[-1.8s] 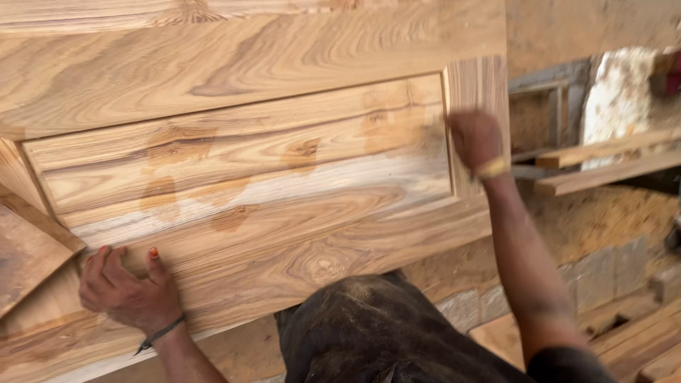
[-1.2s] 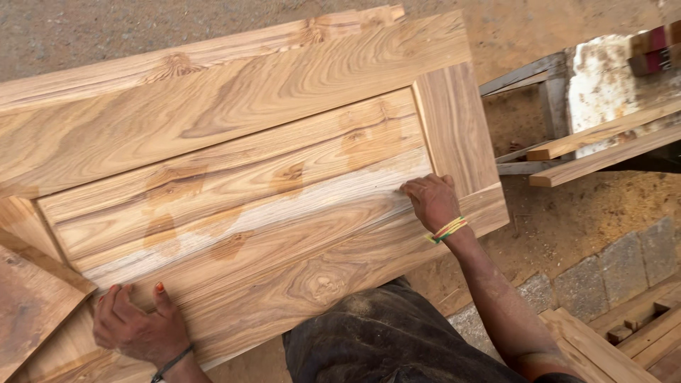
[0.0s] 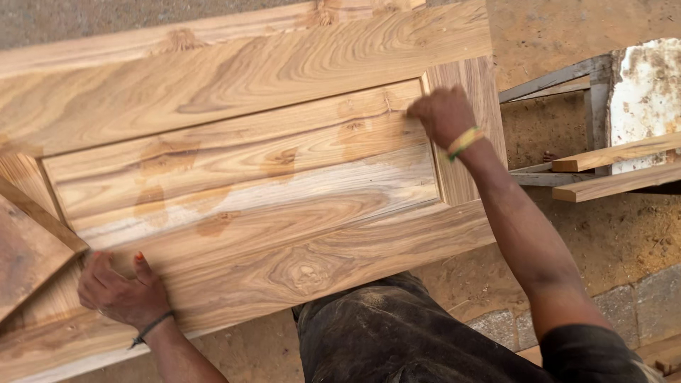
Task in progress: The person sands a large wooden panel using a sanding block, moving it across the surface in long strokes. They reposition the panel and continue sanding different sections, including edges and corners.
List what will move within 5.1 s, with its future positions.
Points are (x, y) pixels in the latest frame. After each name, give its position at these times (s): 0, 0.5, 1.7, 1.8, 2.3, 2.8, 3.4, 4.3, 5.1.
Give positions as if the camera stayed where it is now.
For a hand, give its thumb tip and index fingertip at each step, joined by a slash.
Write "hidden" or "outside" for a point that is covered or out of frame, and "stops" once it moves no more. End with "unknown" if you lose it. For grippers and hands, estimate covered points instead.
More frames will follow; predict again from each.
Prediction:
small flat putty scraper: (410, 113) (426, 173) (375, 200) (391, 189) (415, 201) (419, 168) (429, 163) (438, 167) (347, 195)
left hand: (138, 263)/(113, 264) (128, 276)/(105, 278) (121, 264)/(97, 266) (122, 263)/(98, 264) (128, 266)/(101, 267) (136, 261)/(111, 262) (133, 264)/(108, 263) (141, 265)/(117, 257) (151, 258)/(130, 246)
right hand: (415, 111)/(408, 111) (433, 180)/(426, 176) (383, 200)/(377, 196) (398, 191)/(389, 190) (423, 201)/(410, 184) (430, 170)/(418, 160) (434, 164)/(426, 161) (446, 172)/(441, 164) (351, 200)/(346, 181)

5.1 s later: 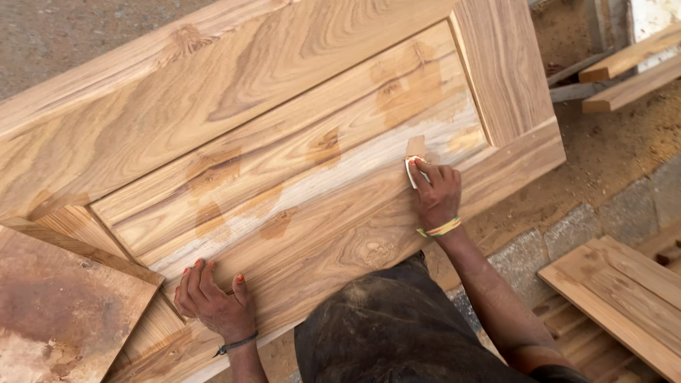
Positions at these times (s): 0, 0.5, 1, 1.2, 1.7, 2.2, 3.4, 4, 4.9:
small flat putty scraper: (412, 172) (425, 113) (399, 176) (430, 128) (417, 145) (433, 148) (326, 204) (456, 156) (173, 332)
left hand: (241, 272)/(213, 264) (237, 272)/(212, 261) (234, 273)/(209, 262) (240, 280)/(212, 266) (245, 283)/(213, 273) (281, 321)/(252, 320) (425, 312)/(412, 319) (413, 299)/(398, 304) outside
right hand: (416, 176)/(410, 158) (431, 117)/(429, 111) (404, 178)/(400, 173) (434, 129)/(431, 127) (421, 148)/(416, 144) (448, 145)/(431, 143) (329, 191)/(324, 205) (466, 142)/(453, 158) (184, 324)/(166, 336)

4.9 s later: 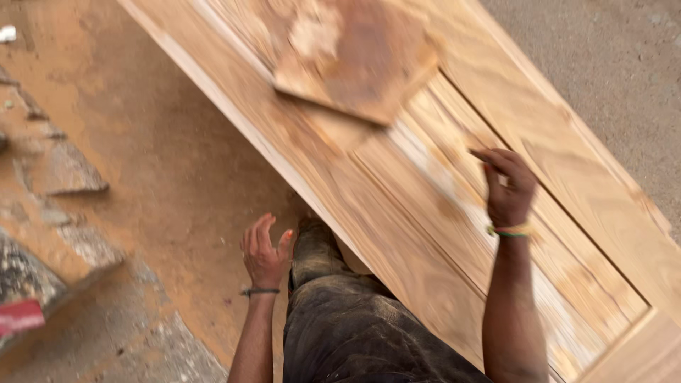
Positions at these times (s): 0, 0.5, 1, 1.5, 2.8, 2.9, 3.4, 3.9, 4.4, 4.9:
small flat putty scraper: (478, 154) outside outside (431, 70) (469, 271) (454, 262) (470, 283) (458, 251) (505, 321) (476, 320)
square wooden board with putty: (356, 55) (356, 55) (356, 55) (378, 47) (376, 51) (372, 60) (378, 66) (376, 63) (380, 63) (385, 73)
left hand: (289, 231)/(270, 220) (274, 58)/outside (281, 51)/(260, 3) (302, 55)/(290, 13) (334, 72)/(328, 44) (335, 79)/(329, 51) (352, 86)/(343, 56) (352, 86)/(336, 56) (353, 90)/(339, 59) (359, 95)/(349, 64)
right hand: (484, 161)/(478, 151) outside outside (439, 77)/(439, 68) (459, 278)/(470, 272) (453, 271)/(462, 263) (473, 284)/(471, 281) (453, 255)/(457, 249) (503, 324)/(507, 321) (470, 327)/(474, 318)

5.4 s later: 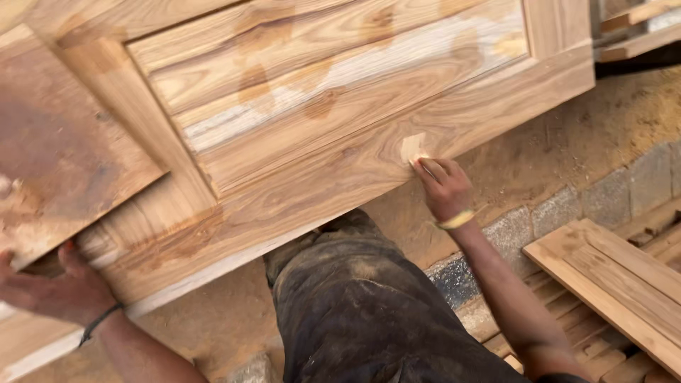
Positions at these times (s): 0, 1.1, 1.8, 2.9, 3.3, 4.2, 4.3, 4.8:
small flat putty scraper: (419, 165) (451, 119) (482, 110) (399, 165) (456, 135) (411, 151) (394, 160) (424, 144)
square wooden board with putty: (53, 149) (56, 150) (53, 147) (44, 147) (43, 144) (55, 154) (51, 157) (68, 135)
left hand: (72, 251)/(14, 261) (108, 247)/(58, 255) (112, 240)/(57, 250) (98, 243)/(41, 256) (104, 236)/(48, 248) (110, 247)/(58, 259) (108, 245)/(57, 262) (115, 229)/(64, 242)
right hand: (428, 168)/(415, 157) (457, 122)/(455, 114) (489, 105)/(481, 103) (409, 162)/(405, 160) (459, 134)/(458, 119) (414, 152)/(410, 156) (399, 158)/(398, 160) (425, 143)/(423, 146)

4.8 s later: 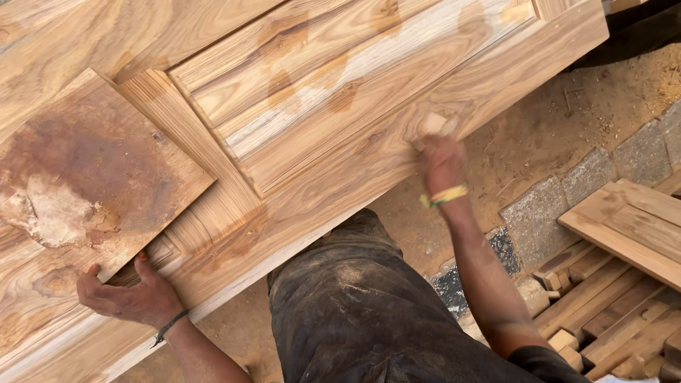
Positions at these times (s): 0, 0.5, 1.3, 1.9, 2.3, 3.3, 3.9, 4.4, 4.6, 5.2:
small flat putty scraper: (420, 144) (413, 162) (448, 179) (344, 161) (348, 202) (410, 176) (525, 147) (427, 174) (483, 174) outside
square wooden board with putty: (96, 176) (55, 200) stops
left hand: (143, 256)/(99, 272) (133, 299)/(87, 322) (328, 265)/(309, 265) (354, 268)/(344, 272) (446, 260)/(440, 262) (436, 244)/(431, 246) (433, 244)/(430, 245) (434, 247)/(430, 248) (432, 245)/(429, 245) (417, 236)/(405, 235)
right hand: (422, 142)/(420, 145) (417, 159)/(407, 153) (460, 174)/(440, 169) (333, 152)/(324, 170) (343, 198)/(346, 201) (412, 163)/(405, 182) (523, 143)/(514, 151) (426, 170)/(424, 180) (479, 166)/(476, 175) outside/(680, 133)

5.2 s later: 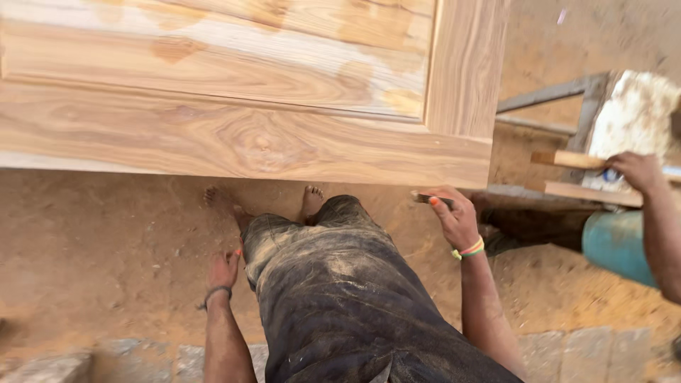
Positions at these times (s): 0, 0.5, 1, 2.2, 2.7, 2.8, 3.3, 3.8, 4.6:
small flat putty scraper: (425, 198) (394, 153) outside outside outside outside (347, 74) (409, 113) (425, 47)
left hand: (241, 247)/(234, 248) (250, 236)/(243, 234) (115, 292)/(123, 293) outside outside outside (9, 15)/outside (132, 88)/(80, 63) (234, 79)/(204, 69)
right hand: (432, 198)/(427, 192) (399, 153)/(398, 144) outside outside outside outside (356, 80)/(355, 72) (415, 122)/(412, 113) (431, 52)/(430, 45)

